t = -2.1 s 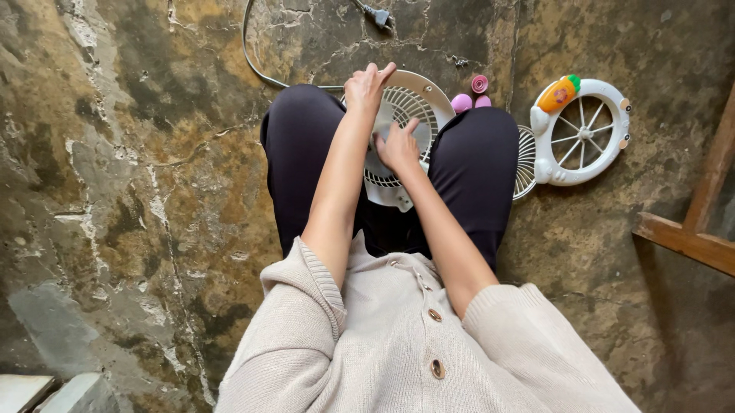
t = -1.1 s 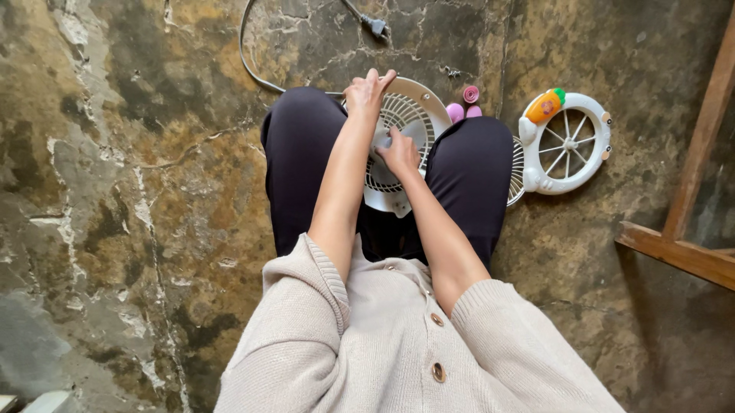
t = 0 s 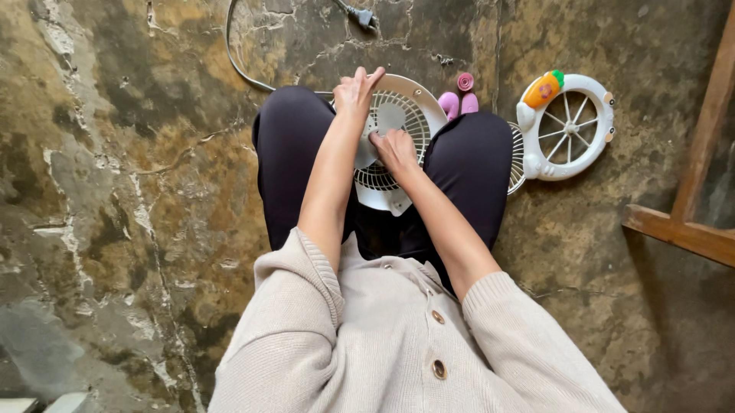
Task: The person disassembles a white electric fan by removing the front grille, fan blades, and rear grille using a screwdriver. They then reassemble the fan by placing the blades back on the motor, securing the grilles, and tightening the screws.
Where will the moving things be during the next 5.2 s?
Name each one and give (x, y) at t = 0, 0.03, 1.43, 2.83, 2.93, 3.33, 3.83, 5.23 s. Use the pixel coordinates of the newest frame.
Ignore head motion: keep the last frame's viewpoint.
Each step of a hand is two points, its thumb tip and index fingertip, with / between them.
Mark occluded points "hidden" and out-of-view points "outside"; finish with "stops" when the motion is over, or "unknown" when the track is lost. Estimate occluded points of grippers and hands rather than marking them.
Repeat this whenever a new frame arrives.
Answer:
white fan housing with rear grille and motor: (385, 138) (385, 139) (385, 135) (397, 129) (394, 125) (392, 107) (391, 108) (394, 120)
translucent three-blade fan propeller: (379, 135) (380, 137) (380, 131) (393, 127) (391, 123) (404, 111) (403, 116) (403, 132)
left hand: (362, 92)/(376, 79) (362, 91)/(376, 78) (365, 99)/(380, 68) (370, 146)/(397, 116) (373, 142)/(394, 108) (383, 126)/(334, 71) (405, 140)/(382, 88) (410, 182)/(371, 115)
right hand: (379, 157)/(379, 148) (380, 155)/(379, 147) (383, 155)/(379, 122) (406, 168)/(403, 149) (409, 161)/(402, 149) (413, 132)/(411, 123) (416, 132)/(412, 128) (413, 140)/(402, 117)

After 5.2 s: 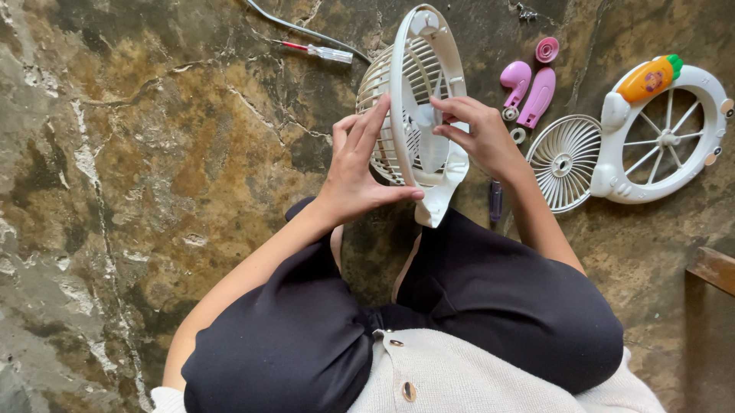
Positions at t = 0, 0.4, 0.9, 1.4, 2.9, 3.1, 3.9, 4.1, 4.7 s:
white fan housing with rear grille and motor: (416, 112) (414, 117) (414, 120) (401, 129) (403, 124) (435, 109) (435, 109) (430, 88) (403, 40)
translucent three-blade fan propeller: (425, 119) (423, 125) (424, 126) (400, 130) (405, 117) (419, 109) (397, 97) (393, 87) (388, 18)
left hand: (419, 203)/(384, 101) (415, 208)/(387, 107) (411, 213)/(387, 111) (339, 200)/(317, 114) (333, 158)/(322, 92) (342, 174)/(359, 118) (400, 170)/(405, 86) (390, 162)/(396, 89) (361, 69)/(381, 17)
right hand: (435, 134)/(428, 99) (426, 120)/(441, 120) (425, 128)/(434, 117) (405, 170)/(390, 154) (435, 137)/(440, 124) (441, 148)/(441, 129) (442, 97)/(417, 78) (431, 93)/(407, 76) (423, 52)/(402, 30)

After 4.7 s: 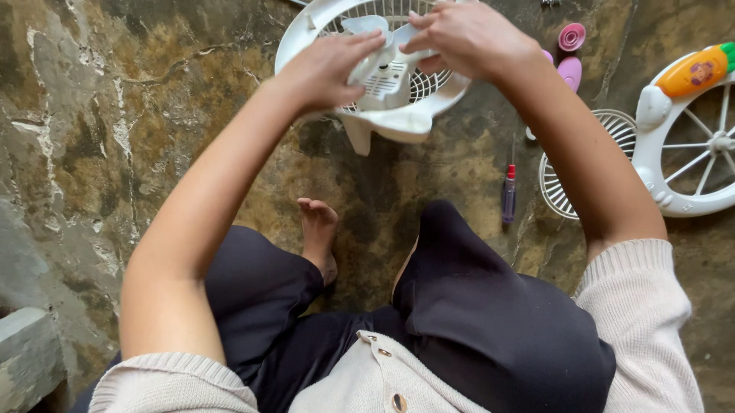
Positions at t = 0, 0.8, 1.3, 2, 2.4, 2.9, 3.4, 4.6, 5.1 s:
white fan housing with rear grille and motor: (377, 63) (370, 53) (380, 52) (380, 154) (368, 166) (361, 163) (369, 155) (401, 166) (385, 162)
translucent three-blade fan propeller: (388, 37) (384, 34) (387, 32) (385, 129) (380, 131) (384, 132) (394, 118) (403, 127) (402, 130)
left hand: (360, 86)/(382, 36) (354, 65)/(392, 24) (347, 57)/(387, 10) (304, 157)/(274, 97) (324, 137)/(310, 88) (329, 129)/(305, 91) (341, 110)/(325, 66) (413, 78)/(413, 44) (386, 70)/(404, 46)
right hand: (423, 72)/(403, 49) (394, 84)/(399, 18) (400, 60)/(406, 28) (398, 155)/(385, 123) (400, 148)/(380, 137) (399, 147)/(385, 127) (407, 144)/(395, 120) (408, 139)/(398, 125) (404, 147)/(404, 141)

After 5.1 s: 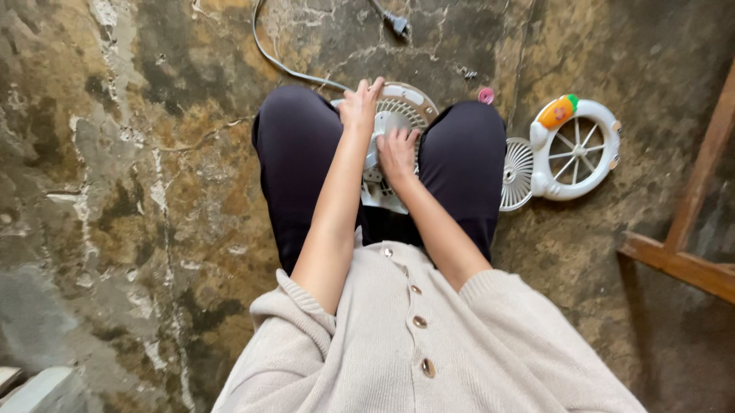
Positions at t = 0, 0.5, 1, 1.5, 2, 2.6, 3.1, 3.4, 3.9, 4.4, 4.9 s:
right hand: (389, 147)/(388, 143) (384, 157)/(384, 143) (381, 162)/(388, 143) (392, 151)/(373, 144) (378, 152)/(392, 129) (385, 136)/(411, 146) (377, 136)/(384, 145) (372, 132)/(393, 138) (371, 139)/(395, 142) (375, 142)/(396, 145) (375, 140)/(388, 139)

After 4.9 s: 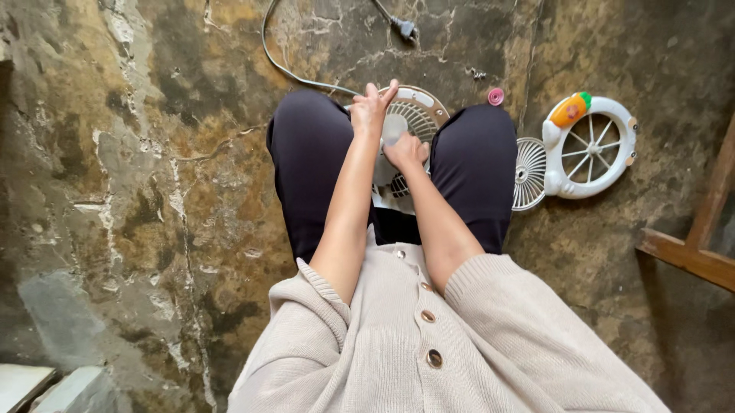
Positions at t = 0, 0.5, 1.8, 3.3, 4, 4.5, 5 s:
white fan housing with rear grille and motor: (396, 147) (395, 181) (427, 86) (428, 73) (422, 87) stops
translucent three-blade fan propeller: (393, 138) (391, 183) (499, 72) (528, 60) (519, 61) stops
left hand: (370, 95)/(394, 75) (382, 119)/(391, 106) (430, 102)/(434, 91) (413, 80)/(421, 70) (383, 75)/(382, 67) (377, 85)/(372, 76) (376, 85)/(369, 78)
right hand: (385, 137)/(399, 134) (415, 127)/(418, 136) (501, 61)/(494, 60) (515, 69)/(517, 52) (431, 97)/(424, 87) (493, 96)/(492, 95) (485, 146)/(496, 145)

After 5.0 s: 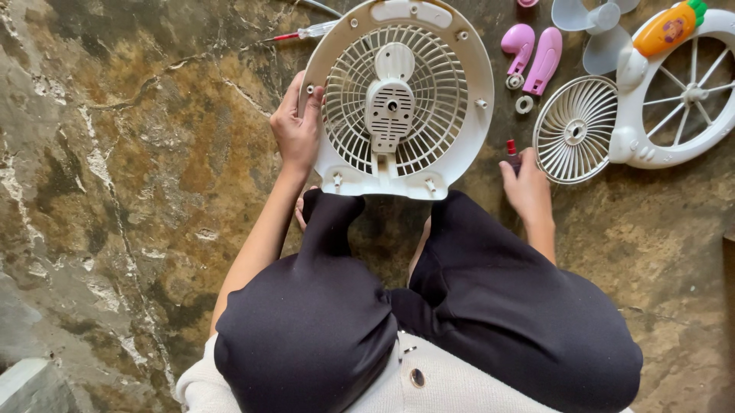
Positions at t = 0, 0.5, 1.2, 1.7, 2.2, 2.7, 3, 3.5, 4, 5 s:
screwdriver with purple and red handle: (512, 155) (543, 105) (445, 86) (441, 83) (435, 82) (435, 88) (424, 89) (428, 83) hidden hidden
left hand: (319, 86)/(308, 65) (330, 88)/(323, 70) (332, 92)/(324, 74) (332, 89)/(325, 71) (332, 89)/(325, 72) (334, 91)/(320, 70) (370, 92)/(358, 40) (439, 107)/(436, 98) (430, 94)/(431, 87) (441, 96)/(444, 75)
right hand: (502, 162)/(519, 161) (566, 118)/(576, 113) (453, 80)/(468, 82) (441, 95)/(459, 80) (445, 95)/(445, 80) (443, 100)/(466, 85) (450, 97)/(447, 89) (432, 96)/(435, 71) (437, 57)/(426, 94) (433, 49)/(432, 52)

